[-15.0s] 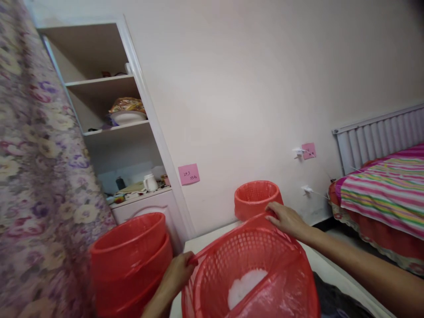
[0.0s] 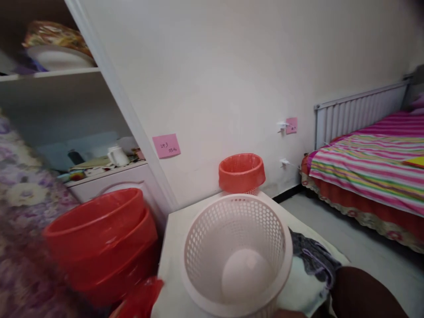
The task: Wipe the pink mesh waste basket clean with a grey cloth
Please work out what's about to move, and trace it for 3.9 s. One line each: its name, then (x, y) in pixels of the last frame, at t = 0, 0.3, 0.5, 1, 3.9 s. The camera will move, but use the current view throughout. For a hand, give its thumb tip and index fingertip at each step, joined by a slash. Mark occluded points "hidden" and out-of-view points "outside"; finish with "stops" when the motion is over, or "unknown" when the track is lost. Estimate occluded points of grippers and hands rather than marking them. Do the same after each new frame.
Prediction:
pink mesh waste basket: (237, 256) (237, 256) (236, 252) (248, 265) hidden
grey cloth: (313, 256) (299, 246) (293, 244) (311, 214) (289, 274)

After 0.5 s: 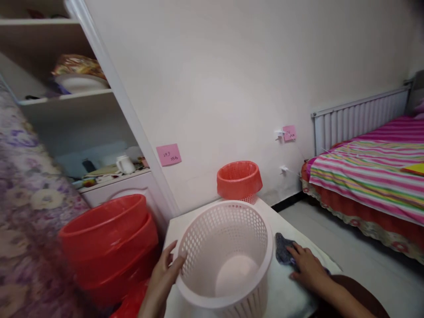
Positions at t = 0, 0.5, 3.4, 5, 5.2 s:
pink mesh waste basket: (225, 256) (230, 267) hidden hidden hidden
grey cloth: (286, 251) (300, 221) (274, 279) (280, 308) (279, 302)
left hand: (184, 248)/(177, 241) (181, 261)/(177, 237) unknown
right hand: (298, 276)/(287, 248) (306, 217)/(301, 208) (270, 271)/(269, 257) (278, 299)/(274, 295) unknown

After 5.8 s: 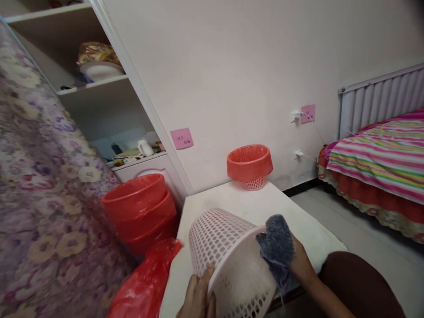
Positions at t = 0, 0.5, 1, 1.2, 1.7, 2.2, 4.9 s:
pink mesh waste basket: hidden (231, 266) (235, 264) (236, 260) (239, 255) (241, 250) (258, 243)
grey cloth: (277, 247) (285, 281) (242, 263) (238, 263) (237, 295) (241, 284) hidden
right hand: (273, 244)/(270, 234) (286, 289)/(275, 267) (254, 269)/(239, 251) (252, 269)/(239, 262) (248, 293)/(243, 295) (260, 305)/(243, 292) unknown

